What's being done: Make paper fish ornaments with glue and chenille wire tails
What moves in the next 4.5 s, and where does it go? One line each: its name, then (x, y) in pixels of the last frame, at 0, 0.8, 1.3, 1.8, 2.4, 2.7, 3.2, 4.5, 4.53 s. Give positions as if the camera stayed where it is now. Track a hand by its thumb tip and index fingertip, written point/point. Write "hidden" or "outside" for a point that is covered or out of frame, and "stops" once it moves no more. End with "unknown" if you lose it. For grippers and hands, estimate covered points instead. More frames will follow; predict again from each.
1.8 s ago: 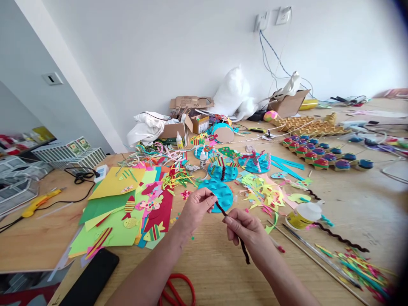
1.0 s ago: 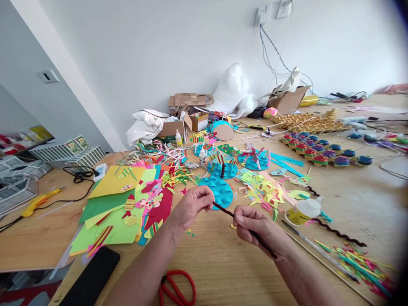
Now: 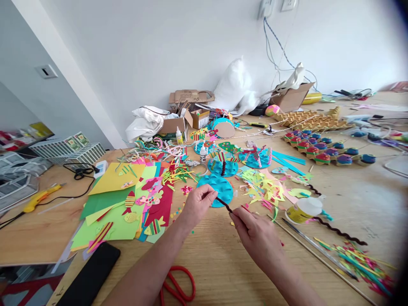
dark brown chenille wire: (238, 219) (238, 217) (237, 216) (235, 212) (237, 212) (234, 212) (231, 208) (225, 201) (223, 201)
left hand: (218, 192)/(213, 202) (215, 188)/(218, 194) (219, 192)/(215, 198) (221, 193)/(221, 196) (219, 192)/(221, 195) (226, 198)/(224, 202) (224, 195)/(223, 200) (222, 193)/(219, 196) (221, 192)/(218, 195)
right hand: (232, 215)/(233, 224) (232, 213)/(238, 228) (232, 214)/(237, 227) (231, 210)/(235, 222) (229, 206)/(234, 217) (228, 208)/(233, 219) (228, 207)/(232, 218) (219, 198)/(222, 207) (218, 197)/(221, 205)

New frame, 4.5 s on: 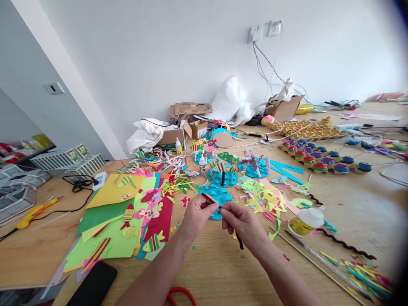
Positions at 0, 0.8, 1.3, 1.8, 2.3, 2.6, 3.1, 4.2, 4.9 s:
dark brown chenille wire: (224, 212) (224, 211) (222, 207) (224, 210) (222, 208) (221, 208) (222, 208) (216, 205) (218, 205)
right hand: (219, 209)/(222, 216) (225, 211)/(229, 221) (221, 210)/(222, 213) (224, 211)/(228, 220) (226, 212)/(226, 218) (225, 213)/(224, 221) (224, 210)/(227, 216) (222, 211)/(225, 219) (227, 210)/(230, 221)

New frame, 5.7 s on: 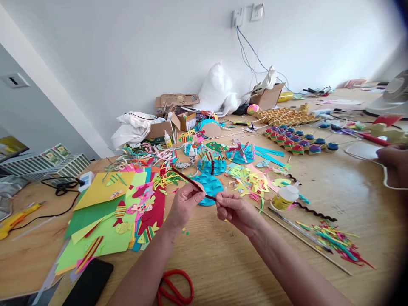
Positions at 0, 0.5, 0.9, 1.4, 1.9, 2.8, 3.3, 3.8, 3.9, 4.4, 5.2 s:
dark brown chenille wire: (199, 188) (198, 186) (201, 193) (196, 186) (195, 186) (190, 187) (188, 185) (188, 185) (189, 187) (191, 183) (194, 181)
right hand: (215, 198)/(219, 206) (213, 199)/(215, 208) (213, 200)/(217, 210) (212, 200)/(217, 211) (213, 199)/(214, 205) (211, 198)/(212, 203) (211, 200)/(212, 204) (213, 201)/(215, 211) (215, 200)/(217, 210) (228, 214)/(226, 219) (311, 247)/(309, 254)

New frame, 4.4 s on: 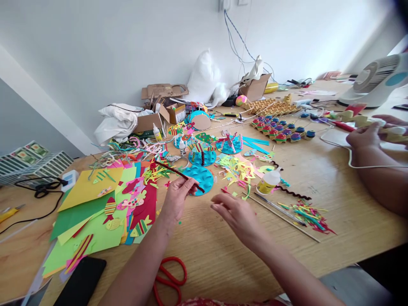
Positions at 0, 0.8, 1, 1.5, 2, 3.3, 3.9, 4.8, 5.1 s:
dark brown chenille wire: (180, 174) (184, 172) (184, 172) (182, 171) (182, 171) (198, 187) (181, 187) (178, 181) (182, 184)
long wooden stick: (284, 218) (281, 221) (279, 221) (281, 223) (280, 222) (221, 203) (214, 167) (219, 164) (220, 164)
left hand: (194, 179)/(198, 184) (196, 179)/(198, 185) (196, 179)/(198, 186) (194, 178)/(196, 185) (194, 178)/(196, 184) (191, 167)/(191, 165) (181, 163)/(182, 161) (179, 165)/(185, 165) (179, 166)/(182, 163)
right hand: (217, 201)/(216, 206) (289, 223)/(288, 229) (288, 226)/(287, 230) (271, 227)/(275, 230) (266, 219)/(268, 228) (189, 177)/(191, 181) (197, 169)/(192, 171) (199, 169)/(193, 172) (199, 169)/(196, 173)

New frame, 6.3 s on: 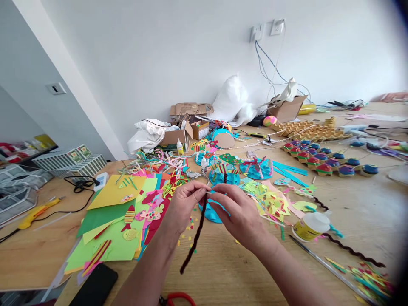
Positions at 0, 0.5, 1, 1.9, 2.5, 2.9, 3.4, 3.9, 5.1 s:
dark brown chenille wire: (198, 231) (200, 236) (235, 173) (219, 197) (238, 229) (238, 227) (238, 222) (234, 222) (237, 228)
long wooden stick: (258, 216) (260, 217) (272, 231) (307, 221) (272, 203) (266, 196) (271, 197) (269, 198) (257, 197)
left hand: (208, 190)/(211, 191) (212, 190)/(211, 189) (217, 195)/(216, 198) (218, 194)/(214, 193) (216, 200)/(221, 202) (217, 202)/(224, 204) (221, 202)/(229, 194) (220, 200)/(228, 200) (221, 207)/(218, 205)
right hand: (213, 202)/(207, 198) (215, 201)/(207, 200) (220, 194)/(224, 202) (224, 195)/(215, 192) (223, 204)/(225, 210) (223, 198)/(224, 208) (224, 199)/(227, 209) (223, 198)/(226, 210) (223, 202)/(226, 213)

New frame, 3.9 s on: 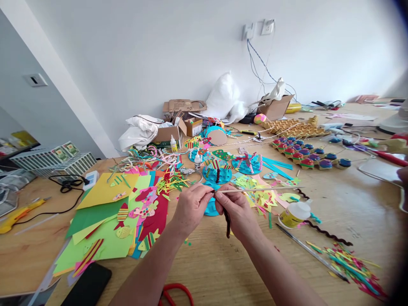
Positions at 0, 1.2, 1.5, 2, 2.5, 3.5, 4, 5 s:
dark brown chenille wire: (226, 213) (229, 218) (229, 216) (225, 221) (228, 213) (217, 204) (212, 189) (213, 192)
long wooden stick: (258, 190) (248, 189) (249, 189) (245, 184) (285, 238) (234, 210) (262, 181) (234, 175)
left hand: (213, 193)/(220, 193) (215, 199)/(212, 198) (215, 198)/(220, 192) (207, 190)/(212, 193) (221, 212)/(223, 217) (211, 201)/(215, 207) (207, 189)/(208, 192) (203, 188)/(208, 189)
right hand: (216, 191)/(219, 202) (216, 194)/(219, 205) (218, 193)/(220, 206) (212, 200)/(214, 207) unknown

